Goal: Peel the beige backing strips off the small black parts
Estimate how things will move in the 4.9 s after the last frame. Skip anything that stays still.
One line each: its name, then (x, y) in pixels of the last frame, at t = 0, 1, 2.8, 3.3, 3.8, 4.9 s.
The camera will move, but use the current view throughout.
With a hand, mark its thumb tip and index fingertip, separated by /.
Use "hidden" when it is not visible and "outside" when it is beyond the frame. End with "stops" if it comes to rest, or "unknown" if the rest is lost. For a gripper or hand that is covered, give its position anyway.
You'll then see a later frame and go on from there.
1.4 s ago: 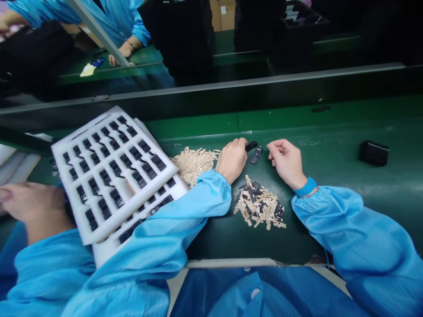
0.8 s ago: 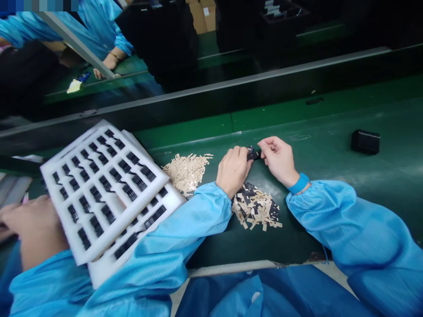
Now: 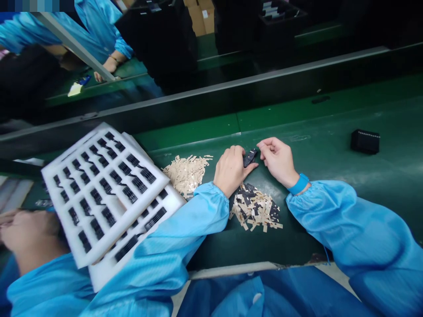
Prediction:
first bundle of small black parts: (250, 158) (245, 150) (247, 148) (247, 148) (247, 148) hidden
second bundle of small black parts: (130, 194) (130, 194) (124, 199) (191, 180) (247, 167) hidden
left hand: (252, 163)/(244, 156) (217, 159)/(222, 158) (132, 187)/(125, 185) (198, 170)/(198, 164) (242, 167)/(244, 160) (211, 170)/(212, 168)

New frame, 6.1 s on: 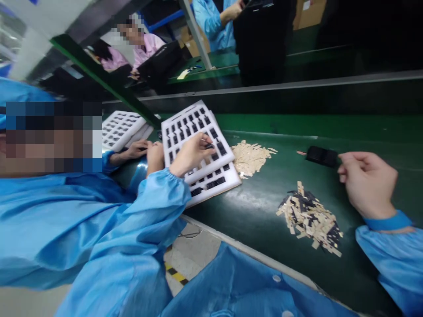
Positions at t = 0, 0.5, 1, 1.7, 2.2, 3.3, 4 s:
third bundle of small black parts: (212, 151) (309, 168) (314, 168) (321, 165) hidden hidden hidden
fourth bundle of small black parts: (221, 148) (221, 148) (221, 148) (221, 148) hidden (229, 138) (313, 170)
left hand: (215, 150)/(210, 142) (306, 173)/(317, 171) (301, 174)/(312, 163) (308, 165)/(308, 159) (232, 141)/(233, 143) (238, 145)/(238, 137) (305, 177)/(321, 159)

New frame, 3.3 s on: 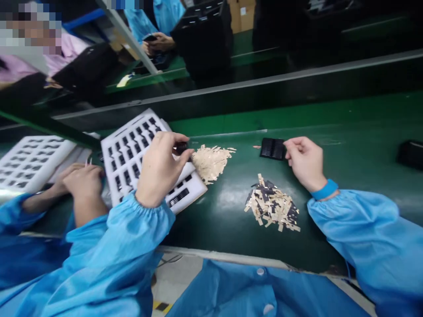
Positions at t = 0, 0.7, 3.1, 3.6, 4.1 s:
fourth bundle of small black parts: (180, 147) (268, 161) hidden hidden hidden
fifth bundle of small black parts: (146, 186) (146, 186) (133, 196) (129, 193) hidden
left hand: (192, 152)/(190, 144) (263, 169)/(272, 150) (139, 186)/(135, 186) (136, 182)/(131, 177) (258, 167)/(275, 163)

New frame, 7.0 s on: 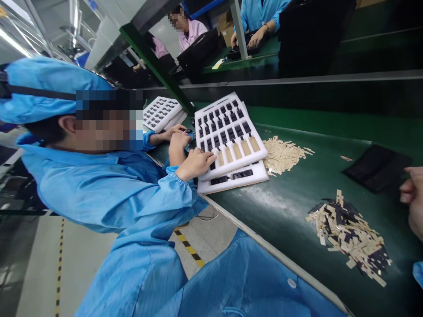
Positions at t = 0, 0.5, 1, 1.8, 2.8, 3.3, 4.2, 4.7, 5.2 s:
sixth bundle of small black parts: (211, 163) (207, 163) (206, 161) (351, 180) (370, 186) hidden hidden hidden hidden
long row of stacked black parts: (378, 168) (378, 168) (378, 168) (378, 168) (374, 171) (396, 176) (394, 170) stops
small black part with orange tab: hidden hidden hidden hidden hidden hidden hidden (320, 165) (325, 179)
left hand: (213, 156)/(213, 157) (207, 151)/(204, 156) (206, 151)/(203, 152) (335, 192)/(350, 181) (345, 189)/(374, 163) (364, 198)/(388, 172) (333, 185)/(341, 189) (328, 162)/(319, 165) (329, 183)/(324, 187)

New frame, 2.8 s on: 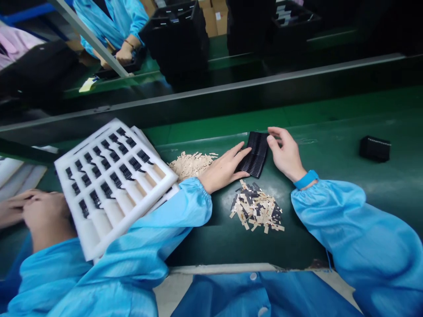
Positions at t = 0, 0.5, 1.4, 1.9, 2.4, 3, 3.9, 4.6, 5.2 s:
long row of stacked black parts: (254, 154) (265, 153) (259, 151) stops
small black part with orange tab: hidden hidden hidden (221, 167) (233, 175) (242, 193) (237, 180) (232, 176) (230, 174)
left hand: (248, 175)/(252, 149) (258, 176)/(261, 152) (236, 178)/(243, 178) (222, 163)/(222, 166) (235, 177)/(235, 181) (242, 196)/(243, 198) (242, 186)/(238, 188) (238, 180)/(234, 183) (231, 179)/(232, 181)
right hand: (269, 137)/(267, 130) (278, 133)/(275, 128) (266, 175)/(270, 175) (243, 180)/(242, 178) (248, 183)/(251, 184) (249, 182)/(250, 184) (244, 187)/(245, 182) (243, 187)/(246, 188) (242, 180)/(242, 182)

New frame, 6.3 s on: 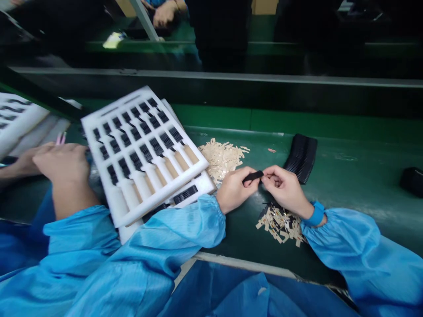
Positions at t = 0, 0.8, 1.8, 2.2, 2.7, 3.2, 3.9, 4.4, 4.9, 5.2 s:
small black part with orange tab: (253, 176) (229, 158) (252, 175) (236, 161) (235, 164) (239, 165) (249, 171) (259, 177) (268, 183) (269, 186)
beige backing strip: hidden hidden hidden (261, 174) (257, 183) hidden hidden hidden hidden hidden
left hand: (258, 183)/(258, 182) (240, 160)/(238, 164) (254, 178)/(255, 178) (244, 164)/(242, 165) (245, 163)/(241, 165) (248, 168)/(246, 170) (253, 172)/(254, 173) (266, 198)/(275, 198) (268, 190)/(271, 186) (269, 192)/(273, 187)
right hand: (263, 180)/(264, 180) (267, 175)/(266, 176) (264, 178)/(264, 180) (267, 180)/(266, 181) (256, 182)/(265, 183) (286, 160)/(281, 173) (284, 174)/(282, 185) (274, 193)/(278, 196) (274, 185)/(279, 185) (272, 187)/(279, 189)

